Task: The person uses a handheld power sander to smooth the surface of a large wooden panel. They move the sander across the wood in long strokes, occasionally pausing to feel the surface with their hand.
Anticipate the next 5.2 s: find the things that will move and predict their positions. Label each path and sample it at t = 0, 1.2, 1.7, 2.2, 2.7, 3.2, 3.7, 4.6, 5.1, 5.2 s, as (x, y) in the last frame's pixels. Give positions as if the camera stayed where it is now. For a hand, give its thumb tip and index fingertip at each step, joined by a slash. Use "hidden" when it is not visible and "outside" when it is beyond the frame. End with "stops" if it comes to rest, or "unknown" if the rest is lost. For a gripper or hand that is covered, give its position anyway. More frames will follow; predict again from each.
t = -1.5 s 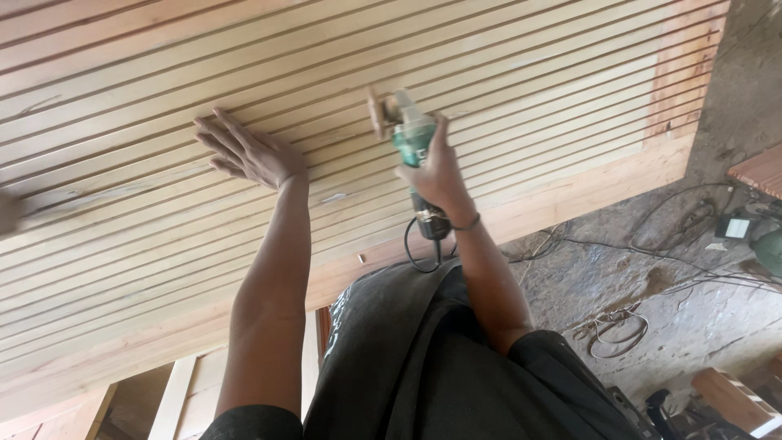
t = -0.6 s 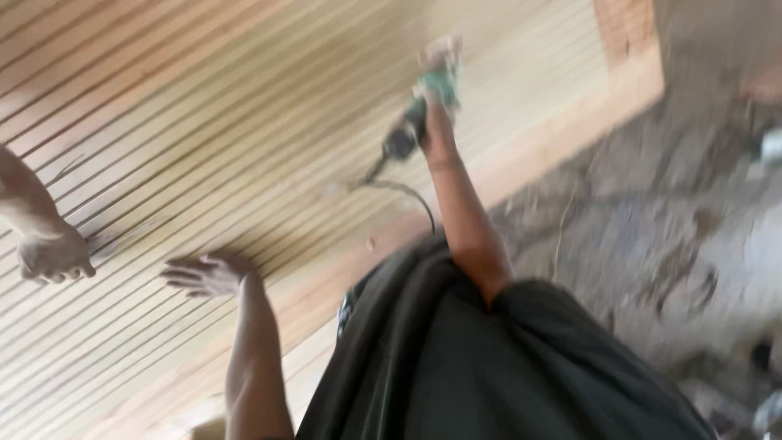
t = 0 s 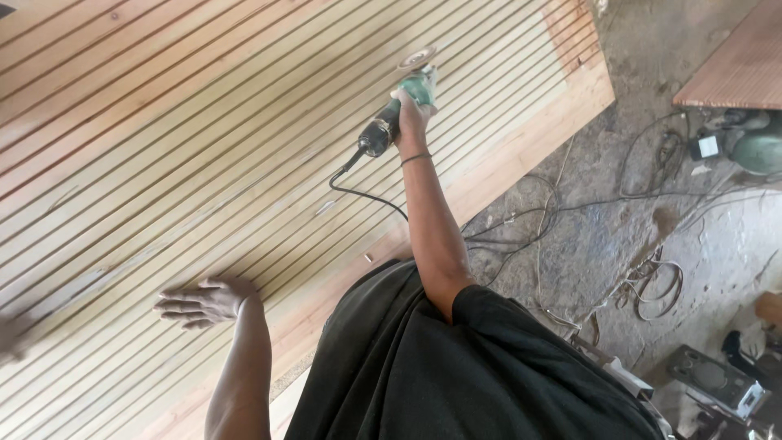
green and black power sander: (406, 104) (389, 114) (328, 152) (281, 184) (250, 208) (286, 230) (443, 214) (494, 134) (522, 190) (526, 203)
black power cord: (360, 194) (344, 203) (284, 241) (237, 269) (214, 298) (272, 309) (379, 303) (490, 236) (475, 278) (476, 284)
left hand: (192, 283)/(154, 300) (195, 281)/(160, 297) (197, 279)/(162, 297) (198, 281)/(161, 299) (198, 281)/(164, 298) (203, 280)/(164, 298) (290, 191)/(254, 173) (320, 167)/(286, 147) stops
right hand: (396, 96)/(416, 98) (380, 96)/(416, 111) (318, 136)/(369, 156) (271, 167)/(328, 188) (239, 190)/(303, 207) (274, 230)/(285, 222) (431, 208)/(427, 205) (485, 133)/(477, 130) (514, 187)/(506, 182) (520, 200)/(511, 197)

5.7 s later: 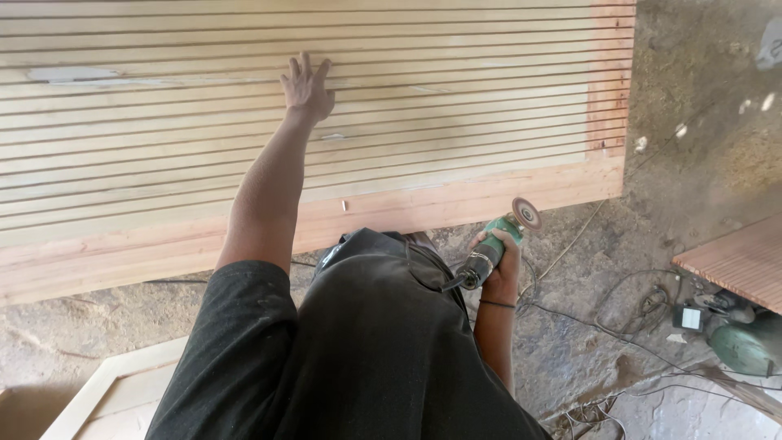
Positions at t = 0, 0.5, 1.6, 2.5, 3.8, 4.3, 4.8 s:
green and black power sander: (497, 242) (505, 248) (552, 143) (506, 153) (513, 151) (518, 147) (469, 206)
black power cord: (418, 279) (433, 287) (516, 216) (470, 220) (477, 211) (441, 221) (310, 281)
left hand: (331, 97)/(329, 64) (333, 101)/(328, 65) (420, 197)/(389, 190) (403, 182)/(377, 162) (422, 196)/(396, 176) (407, 222)/(414, 243) (260, 296)/(253, 314)
right hand: (497, 233)/(490, 233) (503, 237)/(495, 236) (544, 135)/(535, 135) (499, 148)/(491, 149) (507, 142)/(500, 145) (510, 148)/(509, 148) (467, 187)/(471, 183)

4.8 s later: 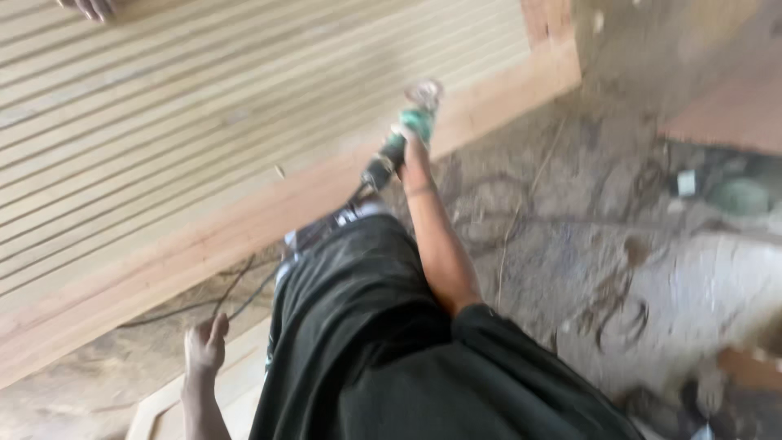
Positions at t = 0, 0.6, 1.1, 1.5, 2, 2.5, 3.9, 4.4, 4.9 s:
green and black power sander: (408, 132) (388, 117) (388, 104) (388, 101) (364, 112) (294, 153) (66, 271) (120, 186) (89, 185)
black power cord: (275, 269) (276, 242) (277, 215) (270, 213) (241, 223) (159, 262) outside (120, 378) (211, 305)
left hand: (226, 304)/(229, 322) (223, 300)/(222, 322) (227, 276)/(222, 298) (223, 270)/(220, 293) (190, 284)/(189, 309) (94, 325)/(96, 348) outside (51, 434)/outside (153, 385)/(171, 389)
right hand: (397, 112)/(401, 106) (380, 101)/(388, 96) (380, 91)/(391, 90) (379, 84)/(392, 91) (353, 93)/(373, 104) (281, 130)/(320, 147) (46, 255)/(103, 252) (108, 203)/(115, 183) (108, 191)/(41, 139)

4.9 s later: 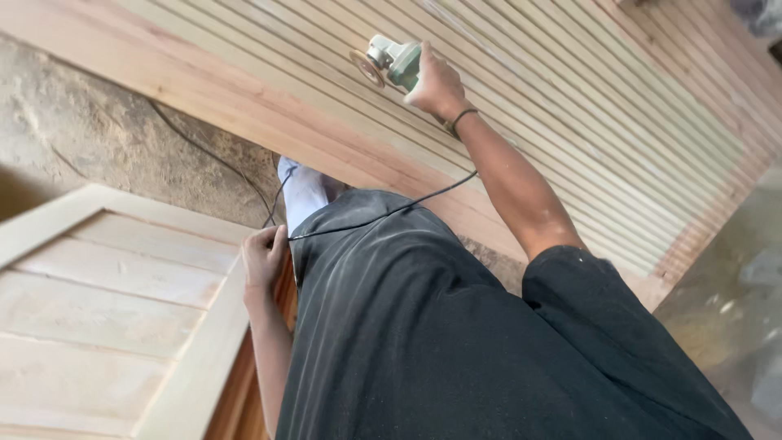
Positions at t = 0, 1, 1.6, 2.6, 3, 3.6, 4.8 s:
green and black power sander: (406, 71) (383, 57) (395, 63) (500, 127) (552, 153) (612, 195) (713, 252)
black power cord: (379, 218) (391, 209) (404, 205) (508, 251) (556, 273) (613, 302) (726, 329)
left hand: (281, 221)/(277, 235) (312, 247)/(309, 260) (324, 249)/(322, 253) (441, 267)/(432, 275) (495, 297)/(484, 300) (561, 309)/(550, 308) (680, 328)/(666, 327)
right hand: (410, 86)/(429, 25) (402, 75)/(396, 27) (410, 84)/(406, 31) (515, 141)/(509, 100) (551, 169)/(559, 138) (616, 201)/(615, 174) (718, 262)/(719, 236)

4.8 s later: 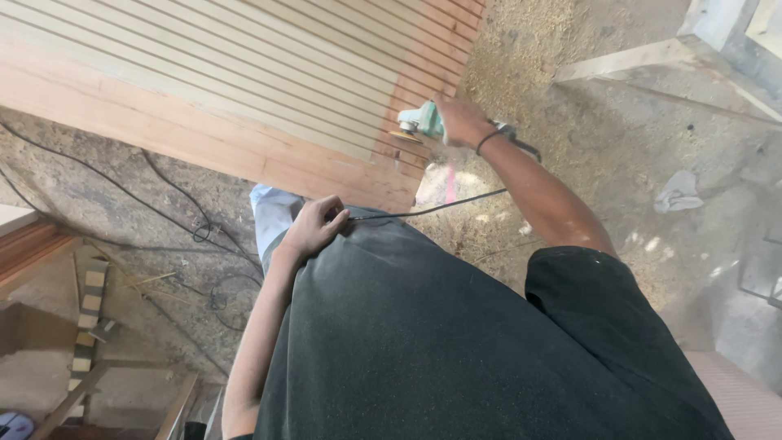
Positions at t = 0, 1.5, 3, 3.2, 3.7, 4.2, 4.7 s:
green and black power sander: (440, 123) (464, 210) (467, 55) (474, 10) outside outside outside
black power cord: (422, 211) hidden (395, 206) (412, 161) (463, 107) (441, 88) (352, 30)
left hand: (347, 215)/(337, 219) outside (340, 231)/(338, 237) (368, 175)/(353, 173) (439, 127)/(415, 131) (401, 137)/(388, 145) (323, 56)/(277, 52)
right hand: (450, 136)/(439, 98) (459, 202)/(453, 198) (448, 41)/(443, 44) (467, 9)/(459, 12) outside outside outside

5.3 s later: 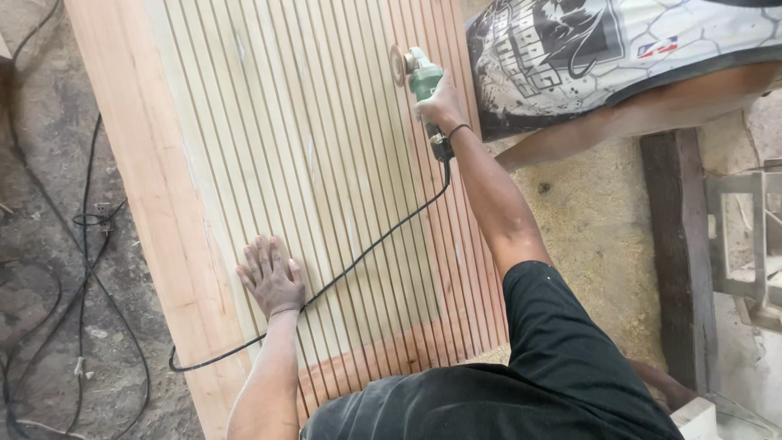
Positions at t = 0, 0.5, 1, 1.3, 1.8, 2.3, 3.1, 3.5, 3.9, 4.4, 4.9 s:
green and black power sander: (426, 95) (424, 99) (430, 122) (437, 160) (450, 228) (463, 297) (483, 382) (492, 412) (487, 405) (452, 388) (417, 302)
black power cord: (360, 258) (361, 260) (359, 274) (362, 297) (364, 338) (379, 390) (406, 439) (407, 439) (374, 417) (367, 402) (343, 397)
left hand: (292, 263)/(272, 238) (291, 264)/(271, 240) (291, 263)/(271, 238) (290, 265)/(270, 240) (310, 338)/(293, 299) (314, 399)/(318, 386) (358, 435)/(359, 420) (359, 432)/(368, 413) (336, 404)/(325, 378) (332, 402)/(318, 379) (267, 392)/(260, 368)
right hand: (417, 109)/(436, 77) (417, 112)/(437, 84) (420, 134)/(444, 103) (428, 173)/(454, 138) (442, 245)/(463, 212) (456, 313)/(476, 279) (479, 401)/(496, 359) (484, 429)/(500, 389) (476, 413)/(490, 382) (442, 398)/(451, 363) (406, 316)/(414, 281)

